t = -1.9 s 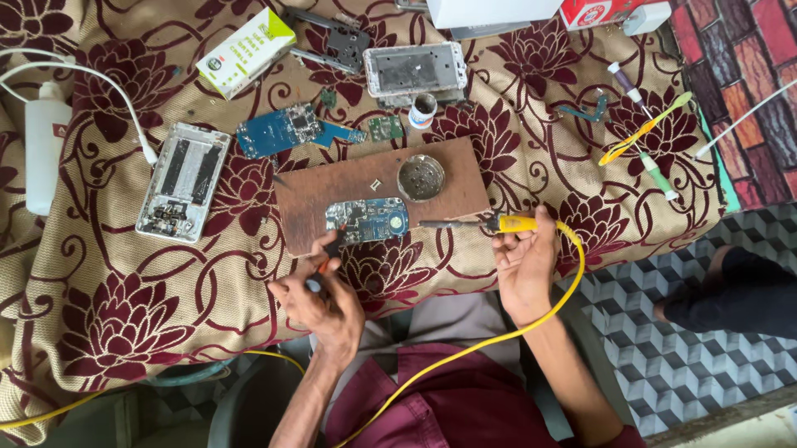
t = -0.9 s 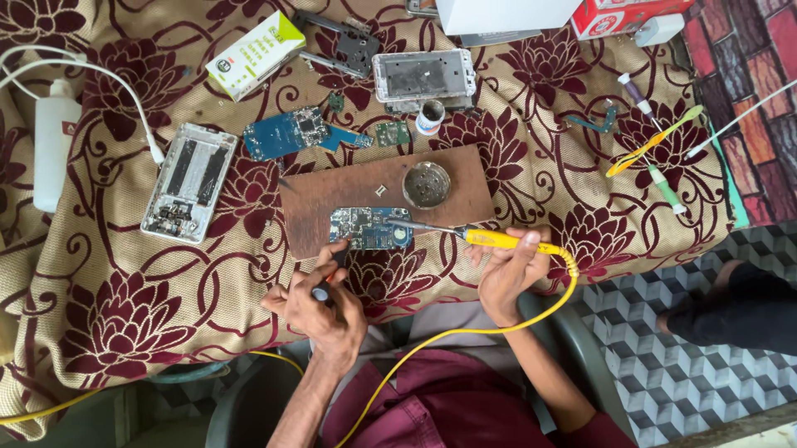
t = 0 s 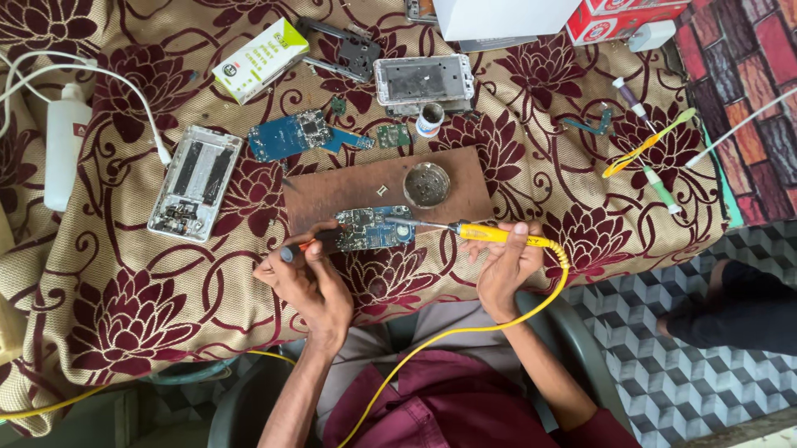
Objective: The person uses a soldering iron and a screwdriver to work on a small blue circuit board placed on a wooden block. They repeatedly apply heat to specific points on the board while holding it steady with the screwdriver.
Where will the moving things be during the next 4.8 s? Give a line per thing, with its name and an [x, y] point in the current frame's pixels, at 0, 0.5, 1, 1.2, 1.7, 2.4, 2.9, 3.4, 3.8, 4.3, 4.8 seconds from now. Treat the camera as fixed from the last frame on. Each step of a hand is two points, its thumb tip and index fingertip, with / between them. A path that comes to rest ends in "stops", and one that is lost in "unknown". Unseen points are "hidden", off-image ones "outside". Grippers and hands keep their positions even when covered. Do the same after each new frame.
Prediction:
yellow soldering iron: [471, 231] [468, 227] [469, 231] [470, 232] [471, 231] [470, 233] [468, 231] [489, 227] [506, 200] [490, 200] [495, 174]
orange and black screwdriver: [301, 248] [312, 252] [315, 248] [313, 250] [313, 249] [314, 251] [314, 249] [309, 251] [314, 368] hidden hidden
left hand: [313, 242]/[310, 243] [319, 248]/[318, 240] [321, 245]/[321, 239] [319, 243]/[320, 238] [321, 245]/[320, 238] [319, 242]/[321, 239] [322, 242]/[320, 241] [322, 240]/[317, 240] [331, 327]/[330, 300] [334, 305]/[342, 292] [311, 318]/[322, 309]
right hand: [523, 228]/[505, 227] [518, 225]/[501, 226] [520, 229]/[504, 227] [522, 229]/[507, 228] [522, 233]/[507, 232] [522, 231]/[508, 233] [519, 230]/[505, 231] [545, 229]/[525, 224] [569, 202]/[546, 205] [536, 195]/[527, 205] [534, 168]/[530, 179]

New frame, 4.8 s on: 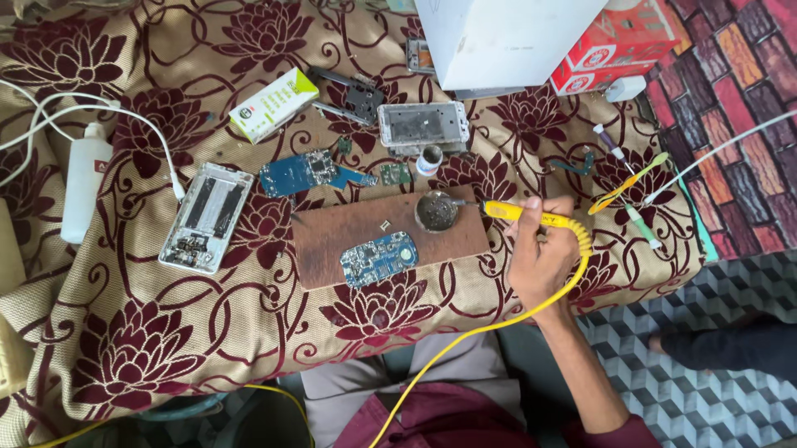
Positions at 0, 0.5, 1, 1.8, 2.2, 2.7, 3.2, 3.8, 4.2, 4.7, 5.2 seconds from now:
yellow soldering iron: [496, 209] [504, 229] [493, 225] [490, 252] [469, 250] [459, 257] stops
orange and black screwdriver: hidden hidden [302, 252] [317, 247] [310, 251] stops
left hand: [324, 349]/[333, 340] [302, 350]/[313, 343] [306, 254]/[320, 253] [326, 245]/[327, 239] stops
right hand: [532, 204]/[528, 214] [557, 224]/[548, 234] [542, 220]/[529, 228] [549, 241]/[523, 246] [518, 242]/[498, 244] [507, 249]/[490, 250] [511, 253]/[494, 254] stops

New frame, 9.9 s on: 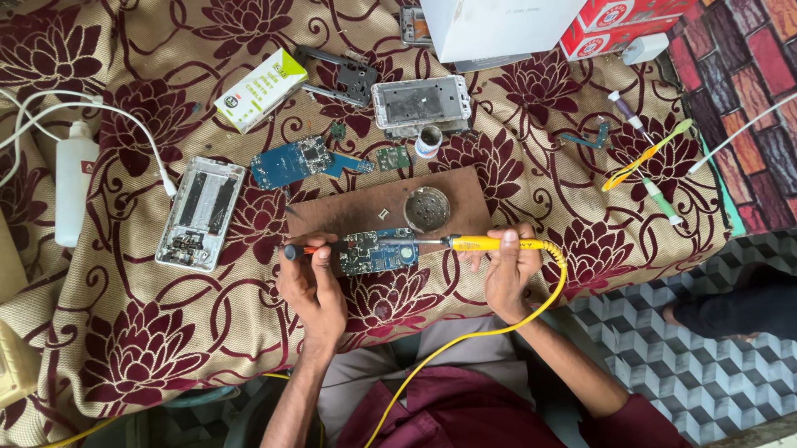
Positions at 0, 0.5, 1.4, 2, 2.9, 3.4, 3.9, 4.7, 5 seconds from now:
left hand: [319, 245]/[321, 242] [319, 247]/[320, 245] [318, 248]/[321, 244] [311, 248]/[273, 227] stops

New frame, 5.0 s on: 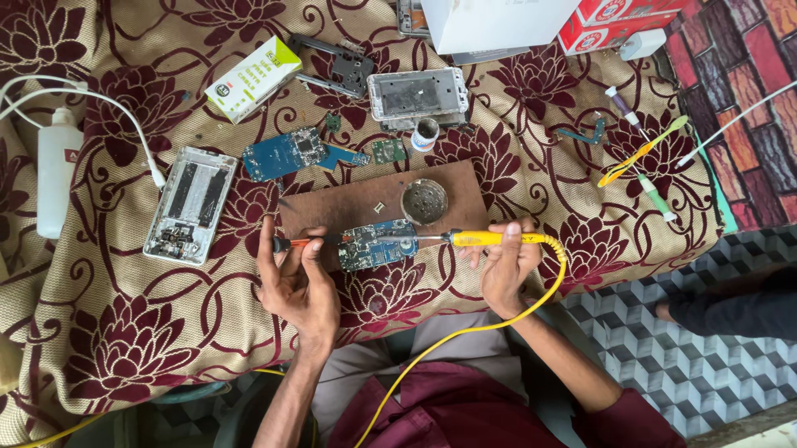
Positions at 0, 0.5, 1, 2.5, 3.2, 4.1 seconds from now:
yellow soldering iron: [462, 238] [463, 236] [462, 235] [503, 217] [481, 224] [474, 237]
right hand: [515, 229]/[496, 232] [514, 227]/[497, 230] [512, 226]/[495, 229] [567, 216]/[546, 216] [527, 224]/[519, 227] [530, 228]/[507, 229]

